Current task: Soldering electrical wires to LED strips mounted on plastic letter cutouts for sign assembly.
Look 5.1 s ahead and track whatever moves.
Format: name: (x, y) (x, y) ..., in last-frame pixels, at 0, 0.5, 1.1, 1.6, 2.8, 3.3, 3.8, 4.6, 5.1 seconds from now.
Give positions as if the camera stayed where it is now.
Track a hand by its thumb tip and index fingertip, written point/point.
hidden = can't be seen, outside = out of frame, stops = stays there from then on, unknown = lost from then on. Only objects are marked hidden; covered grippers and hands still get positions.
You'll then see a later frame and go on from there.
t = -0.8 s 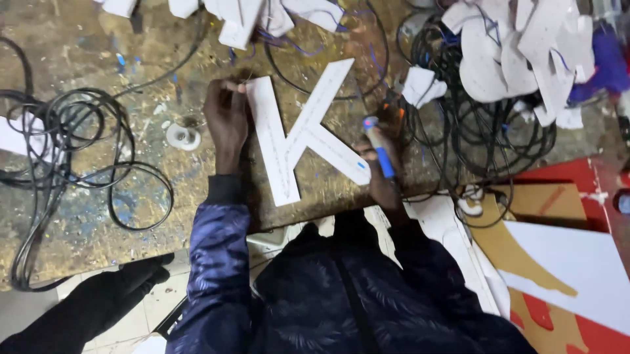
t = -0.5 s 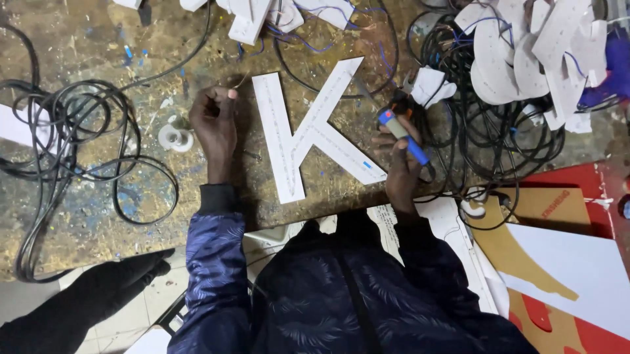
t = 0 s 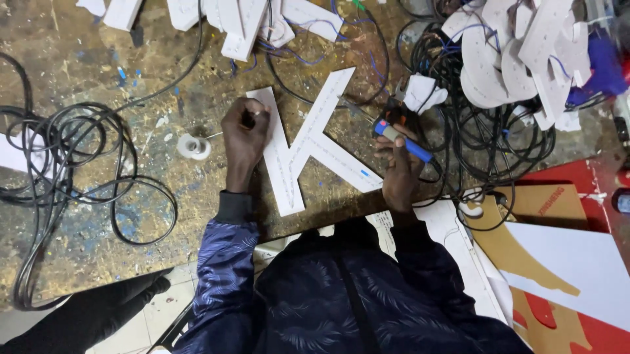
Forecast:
small white spool of solder wire: (194, 147) (225, 133) (220, 136) stops
left hand: (267, 101)/(262, 105) (312, 118)/(309, 115) (308, 121)/(306, 122) stops
right hand: (399, 139)/(397, 127) (395, 136)/(400, 128) (398, 123)/(392, 119) stops

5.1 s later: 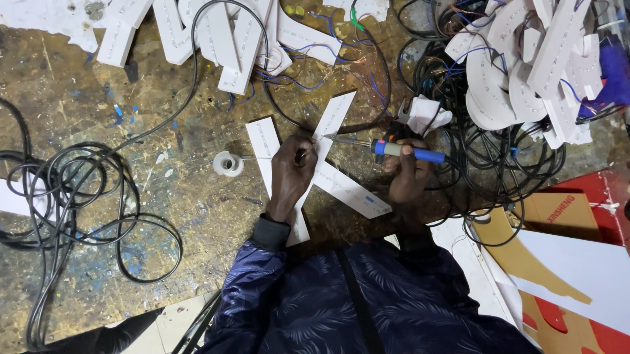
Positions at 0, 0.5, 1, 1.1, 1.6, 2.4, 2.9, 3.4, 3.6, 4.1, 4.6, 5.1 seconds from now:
white plastic letter K with LED strips: (316, 169) (316, 169) (316, 169) (316, 169) (316, 169) (305, 178) (303, 195) (292, 211) (291, 208) (279, 216) (288, 214) (288, 214)
blue-handled soldering iron: (392, 148) (393, 148) (406, 134) (417, 124) (395, 137) (342, 155) (337, 162) (310, 170) (310, 169) (306, 179) (345, 161) (376, 136)
left hand: (312, 149)/(312, 152) (311, 149)/(310, 150) (307, 144)/(307, 144) (309, 142)/(308, 144) (300, 141)/(296, 145) (279, 142)/(273, 137) (273, 163)/(272, 166) (242, 180)/(244, 178) (250, 180)/(250, 179) (242, 181)/(244, 180) (281, 171)/(273, 166) (320, 101)/(327, 93)
right hand: (406, 147)/(399, 143) (408, 146)/(401, 142) (421, 130)/(414, 141) (431, 121)/(428, 134) (378, 143)/(387, 132) (323, 193)/(329, 176) (326, 199)/(326, 187) (315, 209)/(304, 193) (316, 210)/(301, 189) (303, 223)/(296, 203) (336, 189)/(334, 183) (366, 164)/(363, 156)

